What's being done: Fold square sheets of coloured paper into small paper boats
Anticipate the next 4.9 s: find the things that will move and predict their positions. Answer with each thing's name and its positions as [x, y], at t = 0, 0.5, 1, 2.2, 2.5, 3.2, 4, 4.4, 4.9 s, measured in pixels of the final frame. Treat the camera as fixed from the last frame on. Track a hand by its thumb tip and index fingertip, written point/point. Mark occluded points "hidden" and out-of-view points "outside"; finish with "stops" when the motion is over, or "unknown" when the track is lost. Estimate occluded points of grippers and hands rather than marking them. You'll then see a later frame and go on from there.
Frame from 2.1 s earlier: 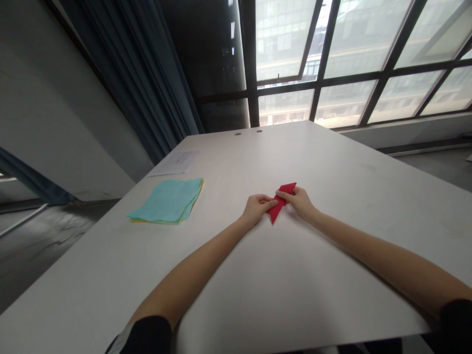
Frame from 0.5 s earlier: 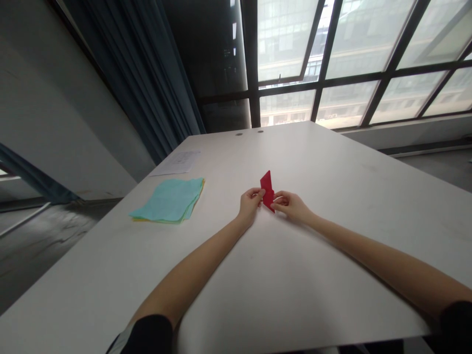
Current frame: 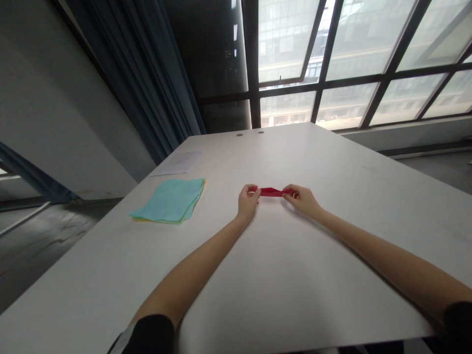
red paper boat: [271, 193] [272, 196] [271, 199] [274, 203] [275, 204] [279, 204] [294, 174] [320, 171] [322, 171]
left hand: [260, 190]/[257, 188] [260, 198]/[261, 195] [261, 199]/[262, 197] [264, 200]/[266, 199] [266, 200]/[267, 201] [263, 193]/[265, 195] [258, 197]/[251, 188] unknown
right hand: [284, 195]/[282, 193] [280, 198]/[280, 190] [275, 199]/[271, 197] [277, 200]/[275, 200] [278, 200]/[278, 202] [280, 198]/[280, 195] [298, 174]/[297, 174] [321, 170]/[323, 165] [320, 166]/[325, 163]

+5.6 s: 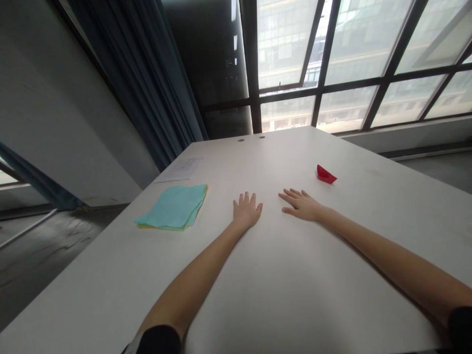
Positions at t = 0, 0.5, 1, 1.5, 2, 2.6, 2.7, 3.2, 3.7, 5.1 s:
light blue paper sheet: [174, 206] [174, 206] [174, 206] [160, 198] [177, 177] [269, 201] [275, 207] stops

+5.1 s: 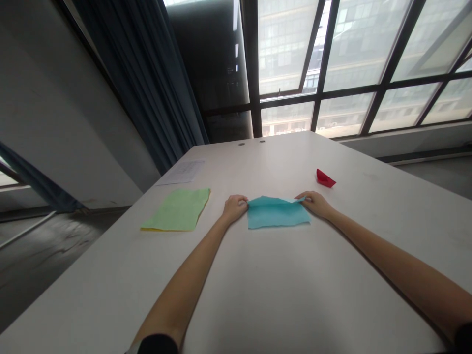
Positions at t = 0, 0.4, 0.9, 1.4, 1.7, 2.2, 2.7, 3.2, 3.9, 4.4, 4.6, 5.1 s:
left hand: [247, 206]/[249, 203] [247, 205]/[249, 204] [245, 205]/[252, 206] [258, 210]/[256, 205] [262, 213]/[265, 212] [276, 217]/[274, 204] [278, 221]/[269, 202] [263, 227]/[256, 203] unknown
right hand: [302, 200]/[295, 201] [301, 200]/[294, 200] [301, 202]/[292, 204] [295, 203]/[292, 202] [295, 210]/[288, 205] [283, 215]/[276, 204] [286, 221]/[281, 203] [293, 219]/[289, 201] unknown

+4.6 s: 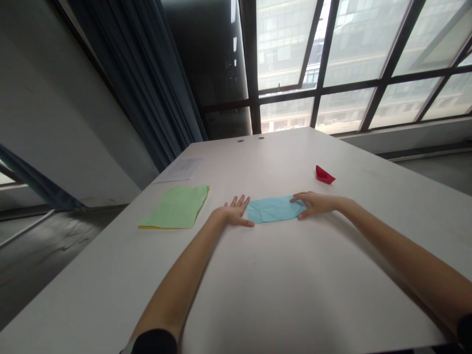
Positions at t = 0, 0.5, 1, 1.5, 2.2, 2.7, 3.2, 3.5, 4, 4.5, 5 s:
left hand: [254, 227]/[249, 198] [253, 228]/[250, 198] [254, 228]/[250, 198] [256, 221]/[248, 198] [254, 219]/[249, 198] [248, 196]/[242, 191] [254, 205]/[247, 194] [254, 206]/[250, 195] [251, 201]/[253, 198] [252, 203]/[255, 197] [246, 204]/[256, 203]
right hand: [302, 218]/[291, 201] [298, 206]/[295, 206] [296, 197]/[299, 200] [300, 187]/[298, 182] [296, 202]/[285, 202] [293, 208]/[284, 200] [292, 203]/[289, 195] [293, 203]/[297, 190] [295, 202]/[297, 190] [298, 200]/[296, 194] [305, 200]/[295, 201]

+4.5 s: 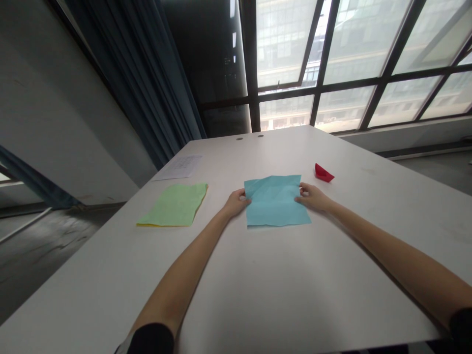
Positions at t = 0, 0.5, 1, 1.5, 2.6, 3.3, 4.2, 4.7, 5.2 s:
light blue paper sheet: [276, 201] [276, 208] [275, 208] [274, 210] [272, 211] [272, 210] [278, 209] stops
left hand: [250, 201]/[253, 195] [244, 202]/[254, 201] [256, 203]/[257, 201] [270, 213]/[273, 201] [252, 226]/[250, 197] [251, 225]/[249, 197] [251, 215]/[248, 197] [249, 210]/[248, 195] [250, 205]/[249, 197]
right hand: [296, 198]/[294, 192] [303, 198]/[294, 199] [293, 199]/[290, 199] [279, 212]/[273, 202] [290, 219]/[283, 198] [292, 221]/[284, 213] [293, 185]/[290, 186] [297, 196]/[296, 191] [295, 201]/[294, 186]

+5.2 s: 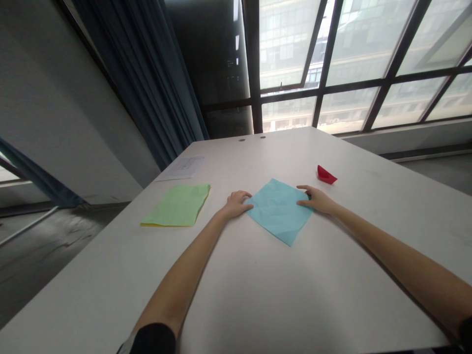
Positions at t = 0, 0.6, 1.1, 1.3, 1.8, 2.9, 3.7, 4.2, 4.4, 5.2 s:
left hand: [253, 206]/[251, 198] [246, 200]/[249, 198] [240, 203]/[249, 203] [242, 202]/[251, 204] [272, 210]/[270, 204] [264, 221]/[254, 197] [261, 223]/[254, 198] [259, 213]/[250, 189] [257, 210]/[245, 186] [255, 207]/[245, 190]
right hand: [298, 203]/[297, 188] [301, 198]/[300, 198] [310, 199]/[298, 200] [305, 197]/[297, 201] [285, 212]/[280, 205] [287, 221]/[281, 201] [289, 217]/[282, 215] [286, 206]/[290, 212] [288, 197]/[295, 205] [298, 198]/[298, 192]

